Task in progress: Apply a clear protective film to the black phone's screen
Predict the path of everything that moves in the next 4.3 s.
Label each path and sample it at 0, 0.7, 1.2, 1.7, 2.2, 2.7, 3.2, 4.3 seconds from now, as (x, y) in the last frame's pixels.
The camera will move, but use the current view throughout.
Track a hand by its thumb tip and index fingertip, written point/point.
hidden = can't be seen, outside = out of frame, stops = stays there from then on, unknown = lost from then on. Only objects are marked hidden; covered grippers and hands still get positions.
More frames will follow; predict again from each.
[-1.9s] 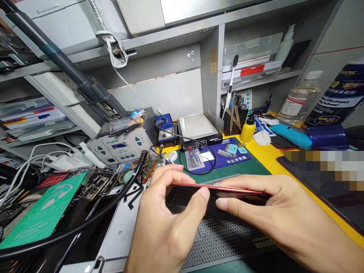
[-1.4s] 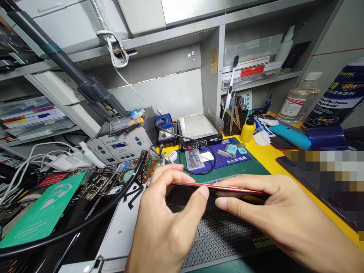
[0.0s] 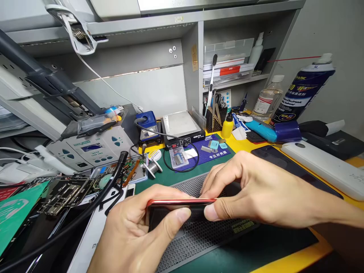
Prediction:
black phone with red frame: (196, 212) (202, 233) (200, 241) (206, 247) (206, 253) (204, 241) (200, 235) (188, 196)
left hand: (191, 208)/(194, 202) (185, 214)/(187, 212) (191, 216)/(195, 213) (195, 220)/(192, 229) (195, 221)/(191, 225) (189, 216)/(187, 222) (186, 217)/(184, 216) (170, 186)/(166, 194)
right hand: (205, 224)/(204, 219) (208, 223)/(225, 230) (209, 247)/(208, 231) (212, 241)/(206, 231) (202, 235)/(206, 232) (197, 219)/(211, 227) (199, 208)/(213, 225) (197, 209)/(184, 185)

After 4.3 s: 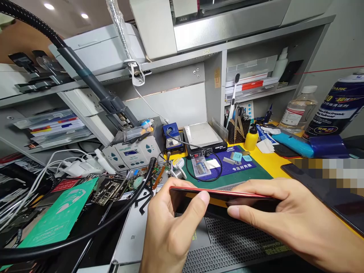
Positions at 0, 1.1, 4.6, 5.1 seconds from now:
black phone with red frame: (220, 201) (220, 200) (227, 209) (225, 209)
right hand: (228, 214)/(214, 191) (226, 218)/(212, 195) (232, 202)/(221, 202) (235, 200)/(221, 200)

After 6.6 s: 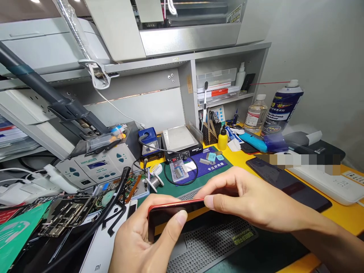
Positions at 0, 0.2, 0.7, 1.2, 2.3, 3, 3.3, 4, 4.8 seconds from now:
black phone with red frame: (195, 214) (196, 214) (196, 216) (199, 219) (196, 220) (203, 226) (200, 225) (204, 232) (201, 251)
right hand: (201, 204)/(193, 208) (199, 203)/(196, 211) (199, 209)/(198, 215) (204, 208)/(206, 220) (194, 221)/(196, 220) (195, 199)/(201, 220) (194, 213)/(198, 220) (195, 212)/(210, 223) (183, 245)/(189, 249)

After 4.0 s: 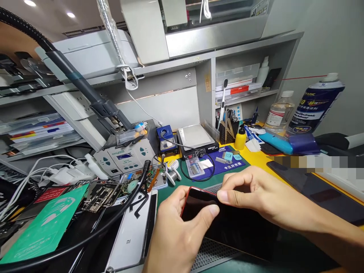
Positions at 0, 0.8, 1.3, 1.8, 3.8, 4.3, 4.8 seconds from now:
black phone with red frame: (227, 222) (228, 236) (238, 240) (223, 215) (184, 195) (181, 190) (179, 191)
left hand: (219, 204)/(213, 201) (236, 228)/(226, 236) (231, 225)/(223, 224) (225, 208)/(222, 186) unknown
right hand: (218, 203)/(232, 215) (214, 226)/(218, 231) (212, 204)/(210, 211) (214, 155)/(214, 171) (233, 195)/(213, 194) (230, 175)/(219, 197) (227, 206)/(220, 198)

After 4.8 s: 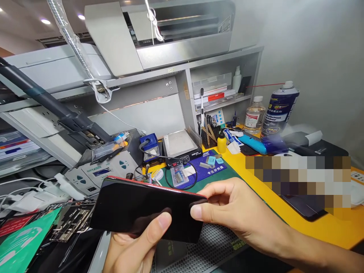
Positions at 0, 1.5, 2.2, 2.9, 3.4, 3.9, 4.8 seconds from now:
black phone with red frame: (148, 210) (149, 215) (156, 220) (165, 222) (163, 220) (172, 224) (171, 226)
left hand: (168, 213)/(161, 186) (170, 215)/(169, 194) (172, 223)/(179, 202) (176, 217)/(181, 195) (184, 223)/(188, 200) (189, 228)/(191, 204) (195, 230)/(194, 203)
right hand: (192, 222)/(189, 213) (201, 224)/(200, 230) (188, 239)/(186, 224) (197, 198)/(209, 229) (188, 233)/(180, 216) (195, 219)/(187, 236) (184, 219)/(178, 228)

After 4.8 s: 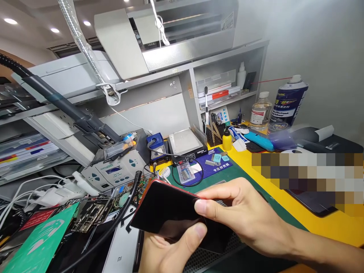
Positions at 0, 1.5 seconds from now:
black phone with red frame: (181, 217) (205, 218)
left hand: (204, 221)/(201, 197) (197, 216)/(207, 222)
right hand: (194, 209)/(188, 218) (209, 175)/(217, 210)

